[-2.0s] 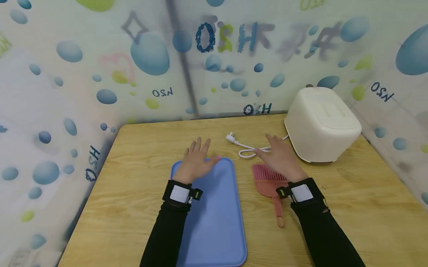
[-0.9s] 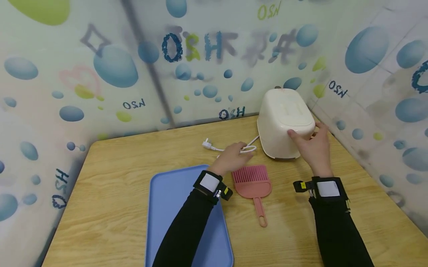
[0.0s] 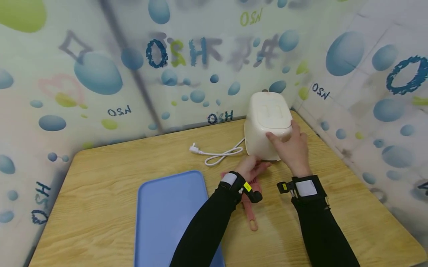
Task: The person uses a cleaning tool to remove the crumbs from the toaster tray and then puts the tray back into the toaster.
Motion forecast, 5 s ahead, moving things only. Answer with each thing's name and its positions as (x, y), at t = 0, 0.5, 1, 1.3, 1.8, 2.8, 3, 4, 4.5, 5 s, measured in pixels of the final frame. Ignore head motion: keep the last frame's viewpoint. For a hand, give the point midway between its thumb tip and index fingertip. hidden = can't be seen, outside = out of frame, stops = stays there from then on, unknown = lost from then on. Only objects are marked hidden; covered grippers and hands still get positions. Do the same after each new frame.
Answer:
metal crumb tray with brown handle: (271, 162) (270, 161) (270, 161) (271, 162) (270, 166) (272, 170) (271, 171) (270, 176) stops
left hand: (270, 157) (270, 161) (270, 159) (270, 159) (271, 166) (268, 174) (267, 176) (266, 184) (265, 187) (265, 191)

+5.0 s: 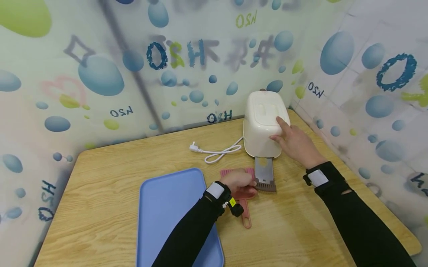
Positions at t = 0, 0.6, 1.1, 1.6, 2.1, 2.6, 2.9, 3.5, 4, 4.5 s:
metal crumb tray with brown handle: (265, 174) (262, 175) (262, 177) (260, 179) (258, 180) (252, 183) (242, 178) (209, 171) (182, 169) (169, 172)
left hand: (262, 187) (258, 189) (257, 191) (255, 193) (251, 195) (243, 198) (231, 196) (199, 190) (177, 190) (162, 189)

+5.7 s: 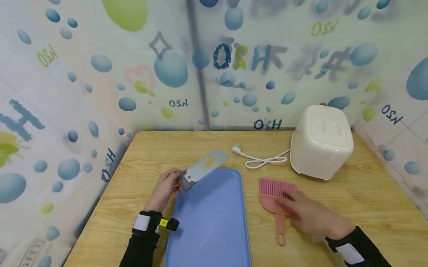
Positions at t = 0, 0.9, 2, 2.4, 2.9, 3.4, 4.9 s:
metal crumb tray with brown handle: (204, 169) (204, 171) (197, 180) (191, 183) (177, 188) (175, 191) (189, 185)
pink hand brush: (278, 202) (278, 193) (234, 160) (201, 166) (185, 175) (182, 178) (208, 174)
left hand: (187, 173) (187, 170) (180, 175) (180, 176) (178, 178) (176, 180) (173, 180)
right hand: (287, 209) (286, 203) (251, 153) (212, 157) (195, 165) (193, 168) (222, 162)

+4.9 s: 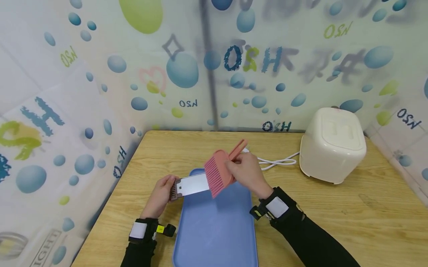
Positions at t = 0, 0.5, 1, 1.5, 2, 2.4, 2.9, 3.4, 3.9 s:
metal crumb tray with brown handle: (197, 184) (197, 184) (197, 185) (196, 185) (196, 186) (190, 188) (183, 189) (191, 188) (196, 186)
pink hand brush: (221, 171) (228, 170) (232, 170) (233, 166) (219, 163) (204, 170) (199, 176) (209, 175) (219, 173)
right hand: (231, 162) (238, 162) (243, 162) (245, 157) (229, 153) (214, 160) (206, 166) (218, 167) (229, 164)

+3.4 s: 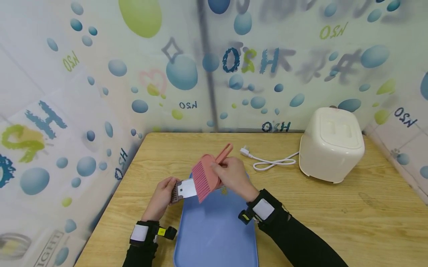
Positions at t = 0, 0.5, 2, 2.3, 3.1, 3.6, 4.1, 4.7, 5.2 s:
metal crumb tray with brown handle: (191, 188) (196, 186) (197, 186) (197, 185) (182, 191) (180, 192) (183, 190) (192, 187) (198, 185)
pink hand brush: (208, 175) (218, 173) (232, 163) (223, 162) (196, 173) (196, 177) (201, 176) (211, 174) (220, 172)
right hand: (217, 167) (228, 164) (243, 154) (234, 152) (205, 164) (206, 168) (211, 167) (222, 165) (232, 161)

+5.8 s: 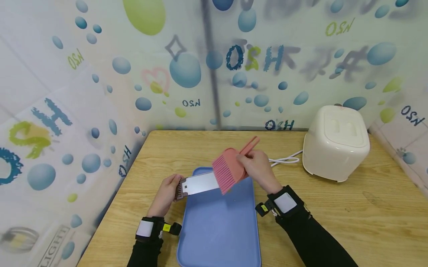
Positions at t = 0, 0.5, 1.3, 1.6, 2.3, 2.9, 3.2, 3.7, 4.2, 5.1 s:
metal crumb tray with brown handle: (203, 183) (202, 183) (201, 183) (203, 184) (184, 190) (187, 188) (190, 187) (199, 184) stops
pink hand brush: (231, 168) (237, 166) (234, 156) (218, 158) (198, 173) (203, 175) (208, 174) (221, 171) (228, 169) (239, 165)
right hand: (243, 157) (249, 156) (248, 146) (230, 147) (208, 164) (212, 165) (218, 164) (231, 161) (240, 159) (252, 154)

